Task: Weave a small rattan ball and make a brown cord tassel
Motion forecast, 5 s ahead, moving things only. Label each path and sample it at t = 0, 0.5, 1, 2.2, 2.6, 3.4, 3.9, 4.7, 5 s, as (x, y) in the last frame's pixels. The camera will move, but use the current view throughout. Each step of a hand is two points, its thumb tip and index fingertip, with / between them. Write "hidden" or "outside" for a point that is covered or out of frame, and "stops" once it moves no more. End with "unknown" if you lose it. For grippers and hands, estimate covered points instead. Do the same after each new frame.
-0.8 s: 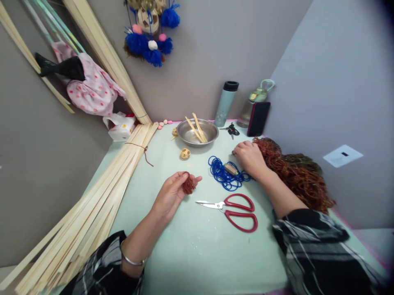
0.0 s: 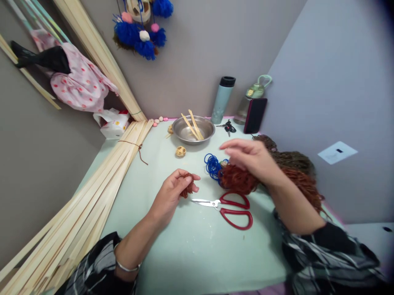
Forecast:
small brown cord bundle (tassel): (187, 186) (195, 186) (178, 179) (166, 172) (167, 175) (161, 179) (173, 183) (188, 187) (186, 183)
red-handled scissors: (225, 207) (225, 207) (225, 207) (233, 206) (233, 180) (232, 169) (208, 208) stops
large rust-brown cord skein: (271, 180) (262, 190) (256, 188) (262, 178) stops
left hand: (193, 176)/(193, 180) (201, 183)/(199, 186) (185, 169)/(182, 173) (171, 162)/(169, 165) (173, 165)/(172, 169) (169, 169)/(169, 172) (179, 173)/(178, 177) (189, 183)/(187, 191) (190, 185)/(190, 182)
right hand: (228, 149)/(224, 149) (198, 175)/(191, 166) (200, 180)/(193, 173) (235, 216)/(218, 192) (234, 166)/(215, 178) (228, 161)/(218, 169) (195, 190)/(186, 173) (185, 190)/(183, 184) (192, 184)/(191, 187)

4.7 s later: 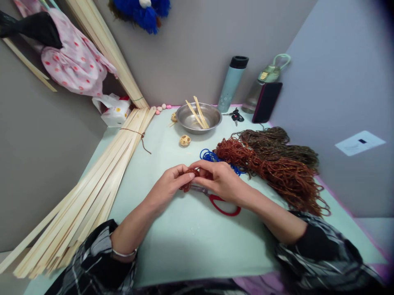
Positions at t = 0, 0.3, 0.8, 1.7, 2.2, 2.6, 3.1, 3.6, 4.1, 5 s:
left hand: (195, 172)/(192, 180) (196, 174)/(195, 171) (193, 173)/(192, 180) (187, 168)/(188, 177) (189, 170)/(190, 180) (190, 170)/(190, 180) (191, 171)/(191, 180) (193, 172)/(192, 179) (193, 176)/(190, 182) (196, 176)/(197, 182)
right hand: (190, 180)/(188, 173) (197, 173)/(196, 176) (193, 173)/(197, 176) (198, 164)/(197, 166) (203, 159)/(204, 158) (201, 159)/(203, 160) (196, 166)/(198, 167) (193, 173)/(188, 167) (191, 180)/(185, 180) (198, 166)/(198, 170)

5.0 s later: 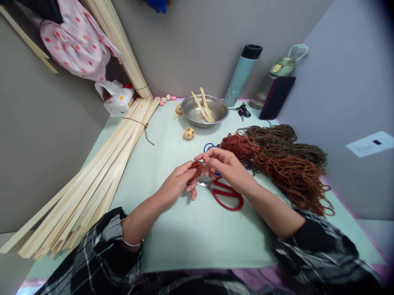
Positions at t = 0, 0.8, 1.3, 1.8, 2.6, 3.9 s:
small brown cord bundle (tassel): (196, 170) (195, 169) (196, 172) (198, 180) (200, 170) (193, 161)
left hand: (201, 168)/(202, 175) (196, 166)/(203, 176) (197, 172)/(193, 179) (198, 176)/(195, 187) (202, 165)/(199, 185) (192, 159)/(194, 161)
right hand: (203, 158)/(204, 163) (209, 154)/(203, 154) (201, 175)/(194, 167) (191, 172)/(190, 171) (208, 152)/(208, 157) (208, 152)/(208, 158)

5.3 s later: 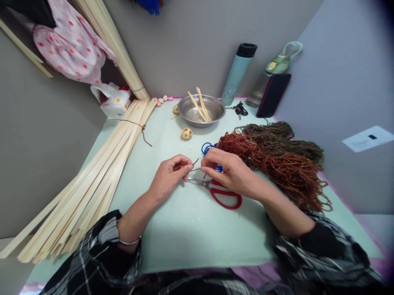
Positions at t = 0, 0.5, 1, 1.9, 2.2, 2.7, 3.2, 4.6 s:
small brown cord bundle (tassel): (181, 169) (196, 182) (190, 178) (188, 173) (188, 173) (185, 169) (185, 170) (185, 176)
left hand: (195, 167)/(193, 169) (202, 180)/(201, 185) (200, 173)/(200, 175) (194, 165)/(193, 165) (195, 167)/(193, 166) (196, 167)/(196, 166) (196, 166)/(193, 165) (191, 158)/(188, 163)
right hand: (202, 168)/(205, 173) (205, 156)/(207, 162) (200, 165)/(203, 170) (196, 165)/(193, 165) (193, 171)/(194, 171) (193, 171)/(197, 174) (195, 166)/(197, 171) (193, 172)/(197, 178)

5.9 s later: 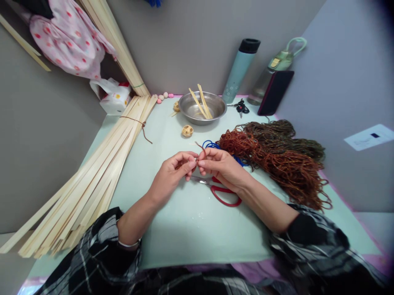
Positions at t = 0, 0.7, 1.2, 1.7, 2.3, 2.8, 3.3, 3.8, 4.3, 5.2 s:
small brown cord bundle (tassel): (190, 167) (187, 174) (186, 175) (182, 178) (167, 162) (167, 160) (182, 150) (188, 154) (185, 154) (160, 138)
red-handled scissors: (217, 188) (217, 188) (217, 188) (217, 188) (217, 188) (217, 188) (217, 188) (217, 188) (217, 188) (203, 154)
left hand: (197, 160)/(196, 166) (195, 160)/(192, 165) (193, 157)/(192, 163) (192, 160)/(189, 168) (170, 147)/(167, 150) (169, 141)/(167, 144) (165, 138)/(165, 142) (168, 147)/(169, 152) (180, 154)/(182, 170) (157, 137)/(168, 144)
right hand: (197, 163)/(200, 161) (200, 162)/(194, 165) (205, 151)/(208, 163) (202, 157)/(203, 161) (342, 114)/(334, 104) unknown

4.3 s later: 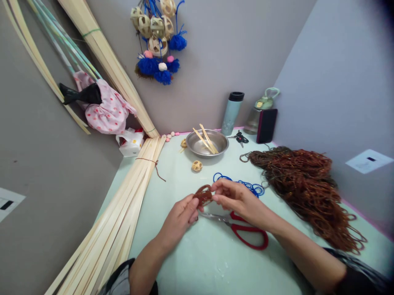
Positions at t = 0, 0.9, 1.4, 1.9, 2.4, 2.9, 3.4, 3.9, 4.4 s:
small brown cord bundle (tassel): (204, 195) (178, 181) (180, 182) (184, 185) (198, 199) (185, 185) (181, 183) (185, 185) (190, 190)
red-handled scissors: (238, 225) (223, 198) (225, 207) (223, 210) (224, 206) (229, 202) (225, 211) stops
left hand: (199, 196)/(202, 212) (176, 181)/(185, 185) (182, 185)/(185, 185) (185, 187)/(186, 183) (199, 197)/(201, 202) (186, 187)/(186, 192) (180, 185)/(181, 193) (186, 187)/(186, 192) (189, 189)/(191, 196)
right hand: (212, 197)/(214, 197) (229, 202)/(207, 190) (222, 208)/(206, 203) (221, 211)/(201, 208) (223, 195)/(202, 199) (234, 195)/(207, 203) (228, 196)/(206, 219) (229, 198)/(207, 220) (230, 199)/(207, 220)

